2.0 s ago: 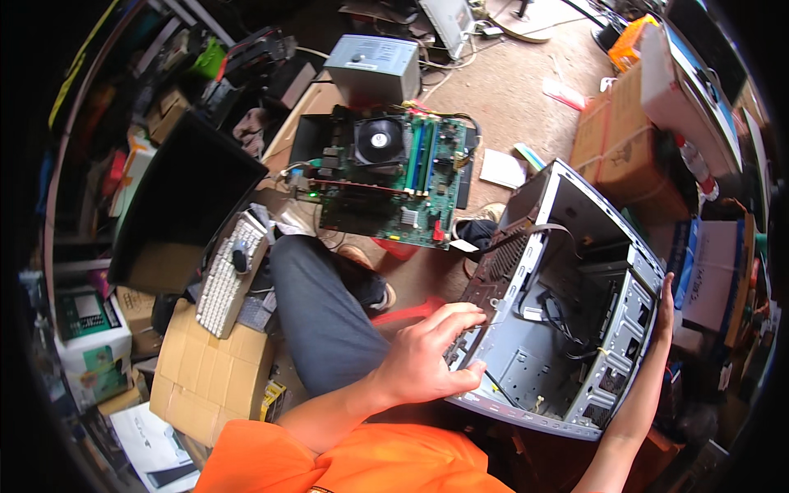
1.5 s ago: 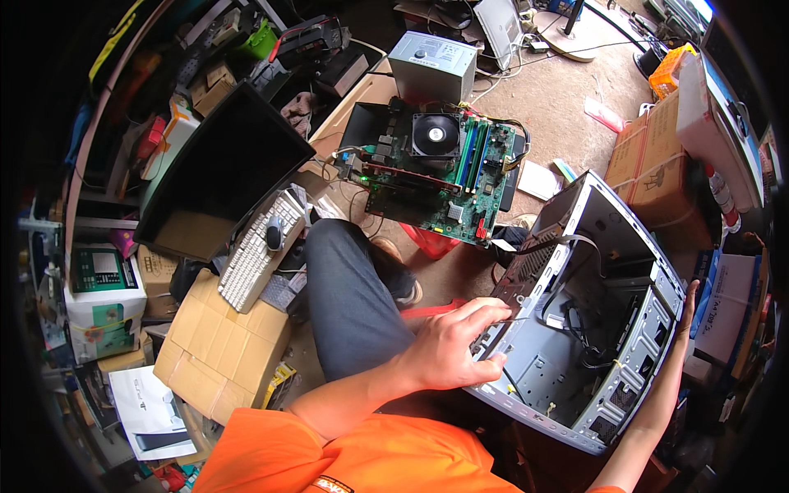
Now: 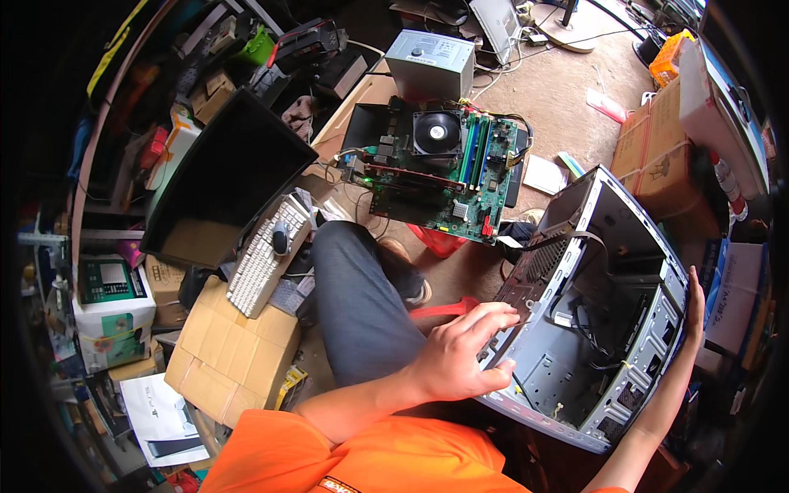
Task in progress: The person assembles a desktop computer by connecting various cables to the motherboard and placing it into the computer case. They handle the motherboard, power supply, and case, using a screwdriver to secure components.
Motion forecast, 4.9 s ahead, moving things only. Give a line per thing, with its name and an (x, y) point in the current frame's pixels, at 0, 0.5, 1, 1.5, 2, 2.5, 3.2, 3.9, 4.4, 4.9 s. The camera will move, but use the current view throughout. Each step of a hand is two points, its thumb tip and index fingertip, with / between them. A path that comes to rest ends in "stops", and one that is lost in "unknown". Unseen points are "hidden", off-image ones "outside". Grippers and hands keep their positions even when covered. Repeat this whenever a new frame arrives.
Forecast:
open gray computer case: (587, 311) (586, 310) (596, 314) (589, 314) (588, 316) (589, 317) (585, 329) (587, 315) stops
thin metal slot bracket: (498, 350) (526, 341) (511, 341) (507, 341) (497, 340) (504, 346) (543, 390) (528, 392) (520, 384) (517, 381)
left hand: (512, 364)/(515, 318) (519, 351)/(526, 311) (506, 345)/(513, 314) (503, 344)/(510, 313) (499, 344)/(506, 313) (502, 350)/(513, 316) (519, 368)/(544, 341) (503, 385)/(526, 346) (500, 381)/(522, 342) (499, 380)/(519, 339)

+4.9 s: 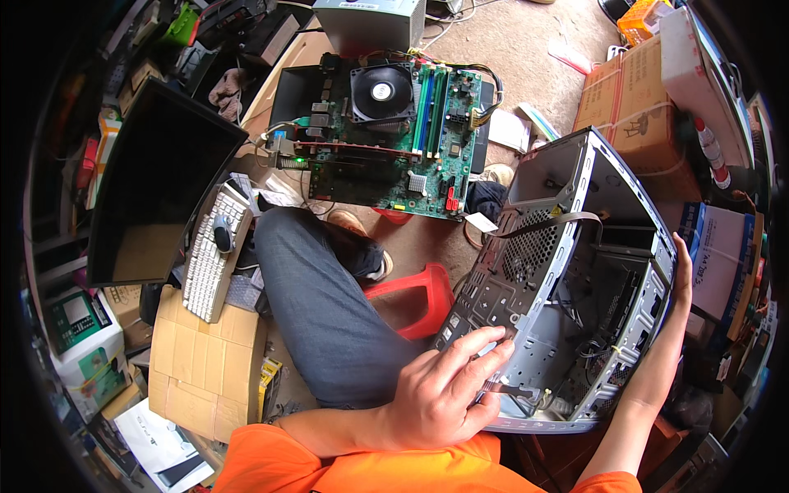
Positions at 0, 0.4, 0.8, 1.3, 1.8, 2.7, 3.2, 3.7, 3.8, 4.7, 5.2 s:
open gray computer case: (567, 287) (565, 289) (562, 290) (558, 290) (560, 289) (568, 302) (584, 308) (586, 311) (586, 312) (572, 289) (570, 298)
thin metal slot bracket: (507, 389) (504, 387) (499, 382) (497, 385) (501, 387) (544, 388) hidden hidden hidden (486, 352) (470, 325)
left hand: (485, 386)/(506, 345) (482, 385)/(504, 342) (477, 381)/(501, 338) (476, 382)/(501, 339) (481, 383)/(508, 339) (519, 380)/(541, 331) (566, 366)/(548, 300) (566, 359)/(542, 298) (567, 361)/(542, 300) (477, 360)/(489, 301) (464, 333)/(473, 296)
right hand: (676, 233)/(663, 237) (677, 234)/(663, 236) (677, 233)/(663, 239) (679, 232)/(664, 236) (678, 235)/(664, 238) (685, 266)/(675, 261) (695, 283)/(683, 282) (696, 285)/(684, 284) (696, 285)/(684, 283) (680, 250)/(667, 255) (674, 237)/(660, 248)

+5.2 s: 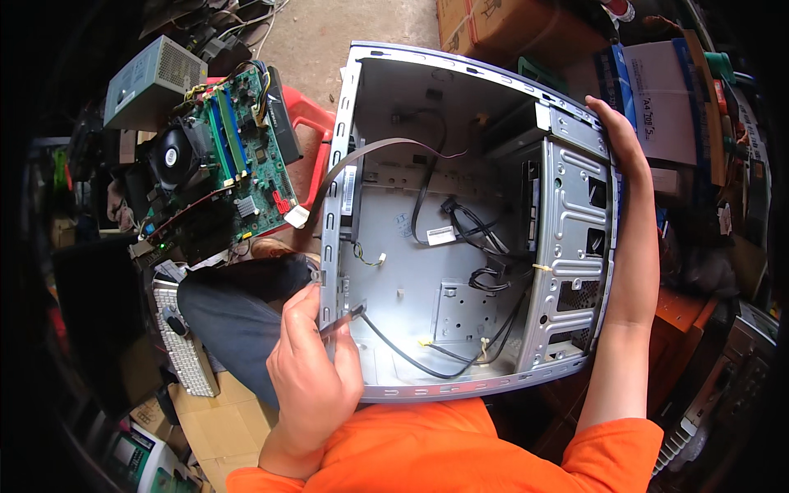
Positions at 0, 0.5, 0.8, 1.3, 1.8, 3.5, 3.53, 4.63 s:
open gray computer case: (466, 232) (461, 233) (463, 232) (461, 230) (465, 229) (505, 220) (506, 216) (485, 224)
thin metal slot bracket: (338, 323) (327, 305) (327, 306) (328, 306) (332, 305) hidden hidden hidden
left hand: (341, 331)/(321, 295) (334, 313)/(318, 284) (331, 314)/(316, 281) (326, 314)/(313, 279) (331, 320)/(315, 282) (311, 302)/(297, 293) (311, 301)/(297, 292) (288, 271)/(274, 247)
right hand: (588, 96)/(580, 115) (584, 93)/(575, 115) (610, 94)/(580, 114) (632, 191)/(594, 180) (619, 253)/(582, 237) (667, 153)/(641, 125) (672, 154)/(646, 126) (721, 292)/(719, 234)

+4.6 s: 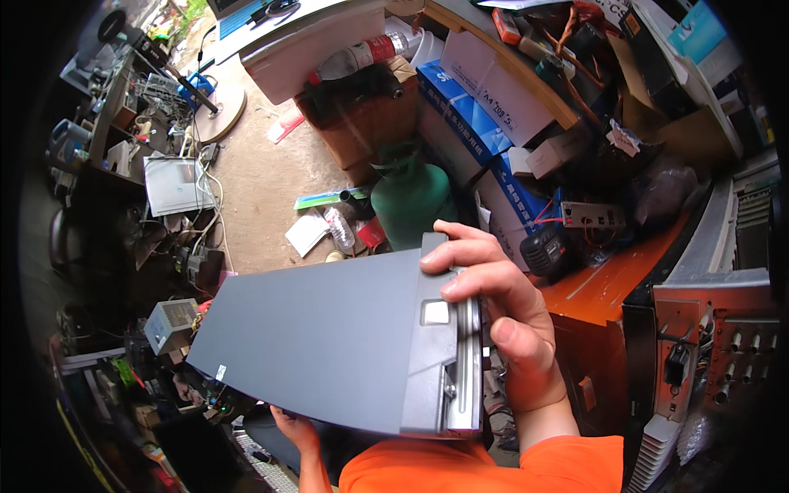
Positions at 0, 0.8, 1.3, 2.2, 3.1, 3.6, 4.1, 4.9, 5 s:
open gray computer case: (351, 345) (380, 350) (414, 346) (310, 399) (311, 410) stops
thin metal slot bracket: hidden hidden hidden (303, 410) (265, 427) (299, 376) (293, 372) stops
black ribbon cable with white tag: (277, 370) (277, 370) (277, 370) (277, 370) (284, 370) (295, 366) (297, 372) stops
left hand: (298, 401)/(283, 390) (297, 404)/(286, 391) (334, 424)/(314, 413) (310, 419)/(285, 394) (261, 411)/(276, 418) (300, 363)/(305, 359) (293, 360)/(300, 359) (290, 361)/(302, 373) (292, 360)/(305, 371)
right hand: (496, 341)/(442, 293) (494, 173)/(472, 154) (523, 196)/(502, 200) (302, 264)/(303, 249) (290, 366)/(281, 351) (300, 358)/(291, 347) (293, 358)/(296, 354) stops

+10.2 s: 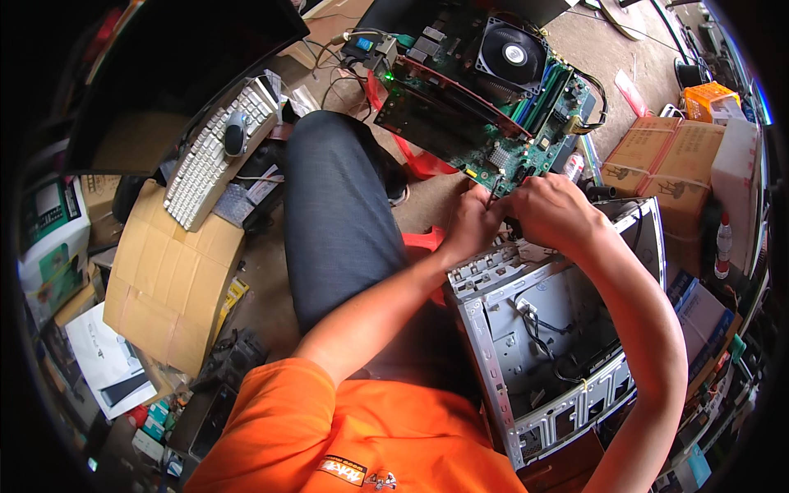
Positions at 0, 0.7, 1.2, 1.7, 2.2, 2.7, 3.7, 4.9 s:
thin metal slot bracket: (491, 197) (492, 196) (482, 201) (486, 218) (487, 214) (488, 213) (468, 195) (469, 191)
black ribbon cable with white tag: (512, 226) (514, 224) (546, 198) (557, 206) (542, 216) (556, 222) (542, 234) (555, 217)
left hand: (508, 200)/(493, 214) (508, 201)/(497, 211) (510, 208)/(513, 207) (509, 236)/(509, 230) (522, 232)/(529, 200) (523, 226)/(524, 204) (500, 197)/(508, 189) (489, 205)/(502, 200)
right hand: (524, 210)/(520, 213) (521, 209)/(529, 210) (547, 206)/(556, 207) (563, 217)/(558, 211) (545, 236)/(540, 218) (568, 239)/(571, 223) (555, 239)/(565, 232) (570, 214)/(573, 215)

